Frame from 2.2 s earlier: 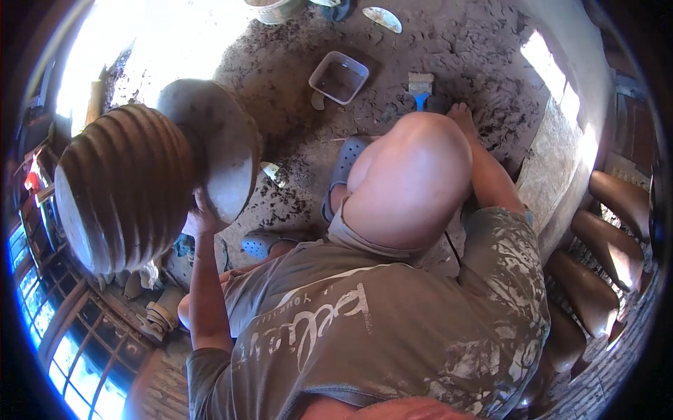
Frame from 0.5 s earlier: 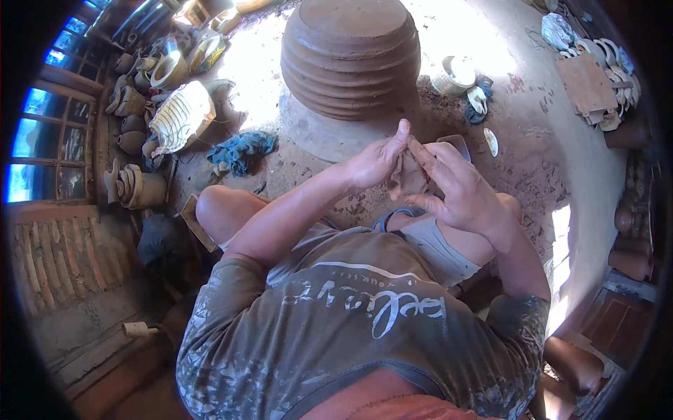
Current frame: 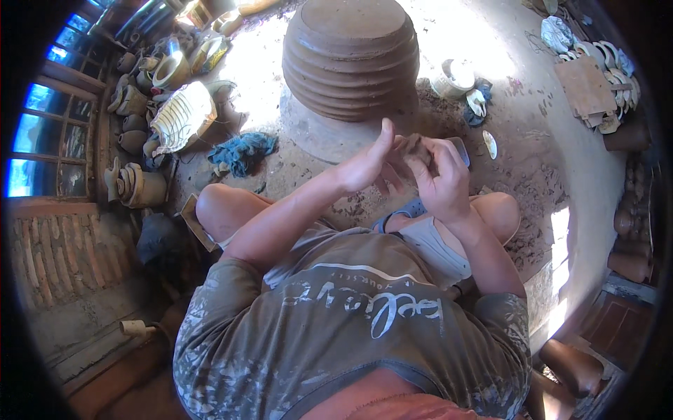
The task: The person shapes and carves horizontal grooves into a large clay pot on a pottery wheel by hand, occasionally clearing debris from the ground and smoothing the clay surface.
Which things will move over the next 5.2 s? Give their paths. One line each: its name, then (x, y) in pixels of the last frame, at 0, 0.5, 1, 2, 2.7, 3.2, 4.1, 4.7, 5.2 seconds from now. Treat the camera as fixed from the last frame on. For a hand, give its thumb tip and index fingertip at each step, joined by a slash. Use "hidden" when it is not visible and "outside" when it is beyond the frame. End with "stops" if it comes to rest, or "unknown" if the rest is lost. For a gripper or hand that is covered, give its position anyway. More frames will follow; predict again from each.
small lump of clay: (411, 150) (404, 163) (400, 161) (370, 150) (405, 185) (397, 145) (424, 162) (426, 181) (350, 173)
left hand: (393, 120)/(416, 148) (404, 142)/(397, 174) (399, 137)/(410, 160) (366, 131)/(379, 149) (400, 153)/(414, 189) (397, 108)/(420, 122) (411, 140)/(430, 112) (407, 180)/(423, 130) (345, 155)/(348, 152)
right hand: (406, 162)/(420, 142) (399, 178)/(407, 156) (403, 158)/(403, 143) (542, 201)/(545, 192) (421, 176)/(435, 166) (400, 187)/(429, 113) (450, 169)/(436, 118) (461, 168)/(439, 127) (364, 159)/(374, 131)

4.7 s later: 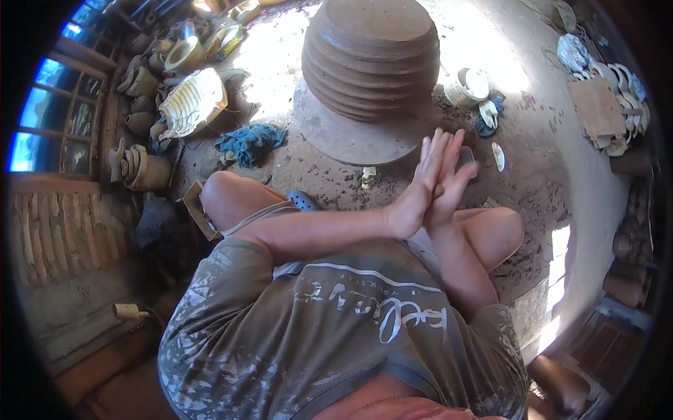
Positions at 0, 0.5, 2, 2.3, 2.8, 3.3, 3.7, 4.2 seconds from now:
small lump of clay: (436, 189) (358, 174) (422, 159) hidden hidden hidden hidden (413, 157)
left hand: (420, 186)/(437, 138) (355, 156)/(358, 152) (424, 130)/(436, 142) (404, 146)/(445, 133) (411, 151)/(430, 127) (424, 151)/(449, 148) (450, 147)/(465, 166) (418, 150)/(425, 148)
right hand: (472, 180)/(452, 137) (374, 161)/(385, 134) (411, 209)/(431, 155) (412, 200)/(440, 132) (421, 193)/(441, 142) (416, 189)/(462, 146) (463, 163)/(507, 145) (503, 317)/(503, 318)

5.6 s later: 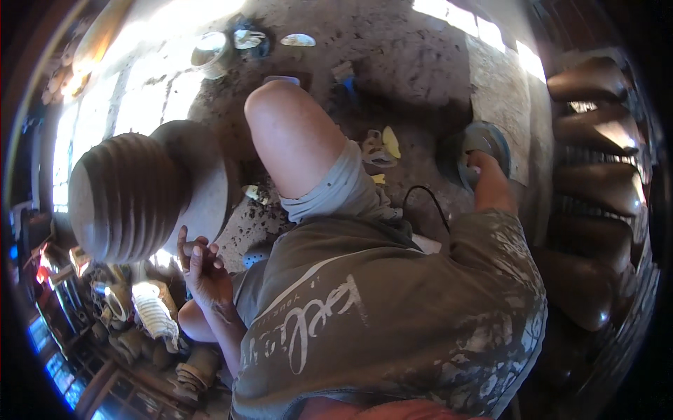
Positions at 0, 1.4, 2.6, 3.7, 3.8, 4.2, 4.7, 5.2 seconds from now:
large ribbed clay pot: (128, 197) (128, 197) (128, 197) (121, 199) (122, 198) (122, 197) (119, 199) (93, 250)
round pottery wheel: (191, 185) (191, 185) (191, 185) (182, 193) (182, 194) (178, 203) (170, 215) (137, 259)
small lump of clay: (197, 252) (224, 214) (225, 228) (80, 215) (80, 211) (77, 202) (73, 201) (109, 224)
left hand: (201, 248)/(183, 228) (231, 212)/(233, 199) (215, 229)/(235, 230) (74, 206)/(79, 214) (78, 200)/(79, 212) (81, 196)/(76, 194) (77, 196)/(77, 193) (105, 224)/(129, 217)
right hand: (474, 167)/(472, 165) (286, 132)/(286, 124) (239, 227)/(225, 223) (119, 221)/(115, 224) (118, 225)/(114, 228) (116, 228)/(113, 231) (123, 177)/(114, 183) (113, 225)/(95, 231)

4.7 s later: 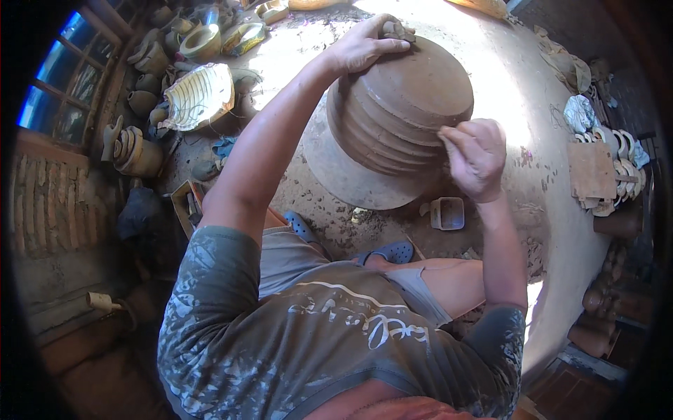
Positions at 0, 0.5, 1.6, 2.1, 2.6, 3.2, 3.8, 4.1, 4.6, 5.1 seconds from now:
small lump of clay: (397, 31) (422, 129) (372, 48) (377, 32) (384, 27) (380, 28) (366, 48) (363, 70) (320, 98) (348, 117)
left hand: (409, 44)/(402, 36) (443, 143)/(419, 150) (405, 58)/(364, 41) (403, 49)/(385, 28) (402, 46)/(403, 32) (400, 46)/(395, 27) (359, 40)/(361, 41) (353, 63)/(362, 59) (313, 99)/(321, 90) (347, 114)/(342, 104)
right hand: (449, 138)/(451, 132) (438, 152)/(444, 132) (415, 127)/(416, 125) (405, 124)/(406, 123) (429, 139)/(432, 134) (429, 140)/(430, 135) (412, 127)/(415, 126) (403, 122)/(405, 126) (362, 143)/(365, 148) (405, 135)/(411, 132)

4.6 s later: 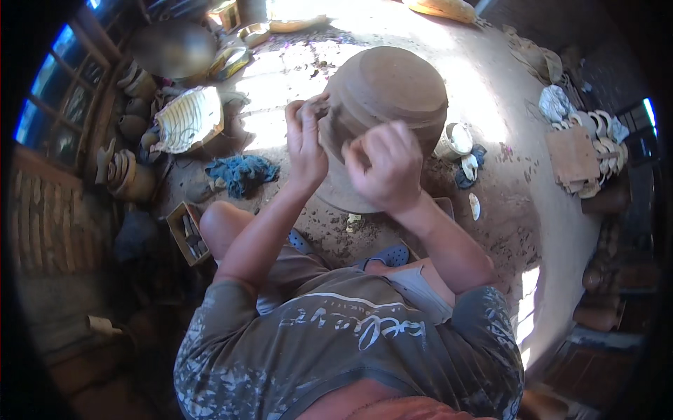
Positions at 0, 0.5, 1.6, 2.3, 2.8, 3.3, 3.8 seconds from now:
small lump of clay: (318, 109) (343, 126) (328, 60) (332, 60) (321, 84) (353, 178) (387, 185)
left hand: (313, 110)/(318, 102) (342, 123)/(336, 114) (346, 57)/(338, 59) (349, 59)/(341, 60) (337, 76)/(326, 78) (361, 166)/(364, 176) (398, 192)/(391, 181)
right hand: (359, 145)/(363, 149) (396, 136)/(401, 133) (423, 138)/(423, 136) (415, 123)/(435, 121) (368, 81)/(387, 79) (372, 190)/(368, 178) (400, 198)/(404, 185)

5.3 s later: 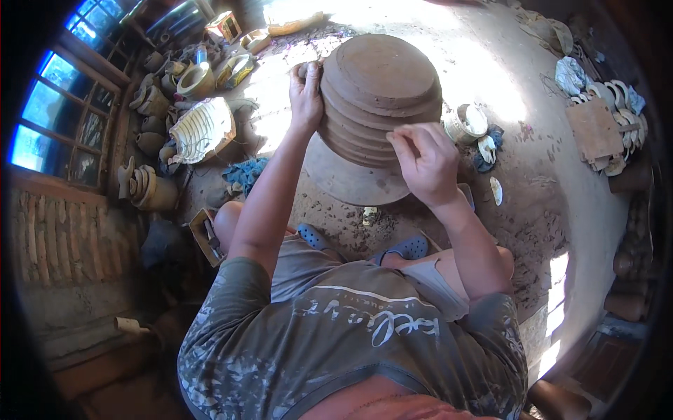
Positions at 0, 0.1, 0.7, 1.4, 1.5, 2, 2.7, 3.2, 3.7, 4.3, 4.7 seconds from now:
small lump of clay: (306, 71) (307, 70) (310, 63) (309, 100) (318, 111) (372, 173) (304, 104) (300, 77) (306, 52) (301, 62) (305, 78)
left hand: (311, 64)/(313, 65) (315, 62)/(318, 63) (320, 58)/(320, 55) (316, 93)/(309, 91) (326, 106)/(318, 101) (382, 178)/(372, 160) (318, 97)/(308, 85) (311, 67)/(301, 67) (317, 48)/(316, 48) (311, 56)/(309, 57) (314, 72)/(300, 71)
right hand: (395, 138)/(402, 135) (381, 124)/(385, 122) (397, 121)/(396, 118) (439, 96)/(439, 106) (441, 94)/(443, 103) (436, 91)/(437, 101) (416, 145)/(417, 135) (419, 123)/(424, 114) (387, 120)/(404, 124) (429, 126)/(433, 101) (380, 157)/(412, 117)

